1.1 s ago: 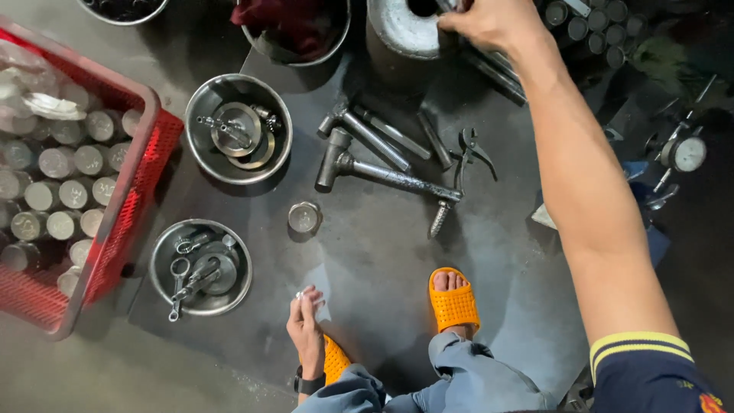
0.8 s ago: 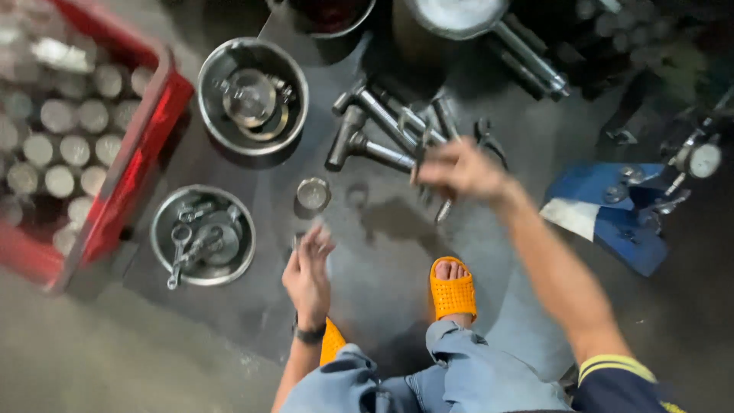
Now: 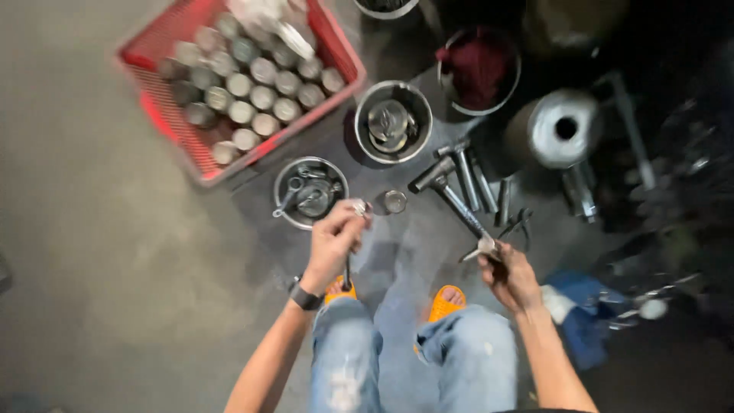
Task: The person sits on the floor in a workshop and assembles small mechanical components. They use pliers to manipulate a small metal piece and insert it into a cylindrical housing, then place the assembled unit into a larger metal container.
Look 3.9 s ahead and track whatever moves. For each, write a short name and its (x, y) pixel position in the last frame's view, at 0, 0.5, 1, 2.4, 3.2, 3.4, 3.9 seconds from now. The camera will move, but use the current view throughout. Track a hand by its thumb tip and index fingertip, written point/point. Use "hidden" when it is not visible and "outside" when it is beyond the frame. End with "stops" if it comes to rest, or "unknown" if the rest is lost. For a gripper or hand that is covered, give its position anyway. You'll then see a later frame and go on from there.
steel crankshaft half with pin: (486, 250) outside hidden hidden hidden hidden hidden
dark steel connecting rod: (347, 264) outside hidden hidden hidden hidden hidden
small needle roller bearing: (359, 208) outside hidden hidden hidden hidden hidden
left hand: (363, 215)/(368, 227) outside unknown
right hand: (500, 246)/(483, 244) outside unknown

